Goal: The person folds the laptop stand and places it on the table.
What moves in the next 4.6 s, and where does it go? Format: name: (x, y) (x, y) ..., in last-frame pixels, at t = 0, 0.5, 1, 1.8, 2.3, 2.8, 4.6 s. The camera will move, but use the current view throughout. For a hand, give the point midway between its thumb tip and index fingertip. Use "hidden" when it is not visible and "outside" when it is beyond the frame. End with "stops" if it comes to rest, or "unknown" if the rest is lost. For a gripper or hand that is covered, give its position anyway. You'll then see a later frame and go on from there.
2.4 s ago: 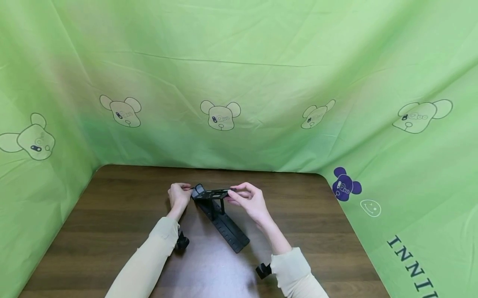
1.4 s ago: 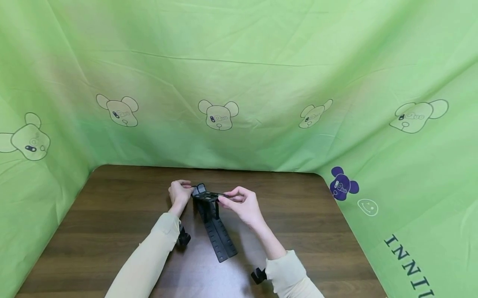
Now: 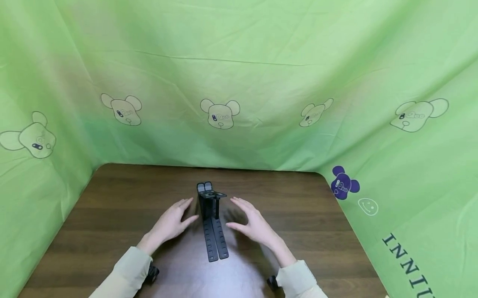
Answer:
left hand: (207, 206) (216, 227) (219, 230) stops
right hand: (242, 211) (238, 231) (235, 236) (233, 238) unknown

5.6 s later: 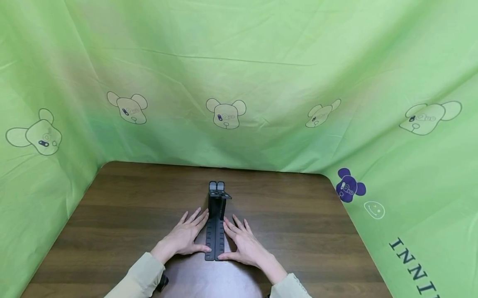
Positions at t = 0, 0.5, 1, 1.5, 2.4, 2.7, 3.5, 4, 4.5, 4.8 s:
left hand: (222, 232) (222, 232) (222, 230) (215, 209) (224, 189) (226, 191) (227, 191) (228, 189) (229, 184) (229, 181)
right hand: (233, 240) (233, 239) (234, 239) (241, 222) (240, 194) (239, 195) (238, 193) (238, 191) (240, 186) (240, 183)

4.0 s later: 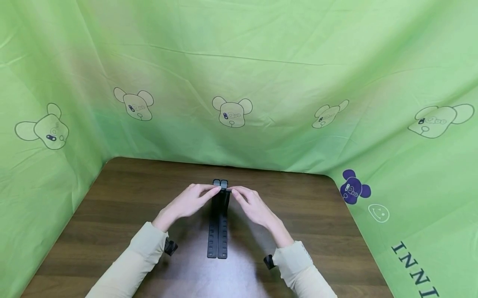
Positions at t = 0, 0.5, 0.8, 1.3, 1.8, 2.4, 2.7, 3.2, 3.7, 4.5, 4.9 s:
black folding laptop stand: (219, 216) (219, 215) (219, 213) (219, 211) (219, 209) (219, 207) (219, 206) (218, 204) stops
left hand: (233, 188) (233, 183) (233, 180) (233, 177) (233, 172) (234, 169) (233, 166) (234, 163) stops
right hand: (242, 190) (245, 186) (244, 182) (244, 178) (245, 174) (244, 171) (244, 169) (242, 165) (243, 164) (244, 160) (243, 160)

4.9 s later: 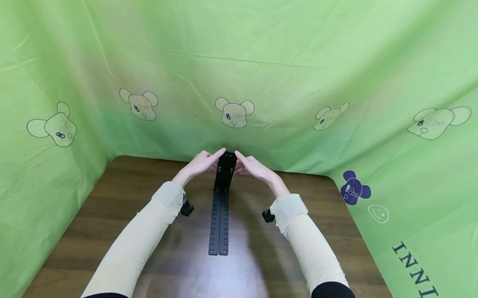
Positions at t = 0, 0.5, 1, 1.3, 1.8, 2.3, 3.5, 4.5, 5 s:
black folding laptop stand: (221, 199) (221, 199) (221, 199) (221, 199) (221, 199) (221, 199) (221, 204) (221, 212) (221, 214)
left hand: (236, 159) (234, 155) (234, 158) (233, 157) (231, 174) (232, 177) (232, 182) (232, 191) (230, 196)
right hand: (245, 160) (246, 158) (247, 159) (247, 159) (245, 174) (243, 175) (244, 181) (243, 192) (242, 197)

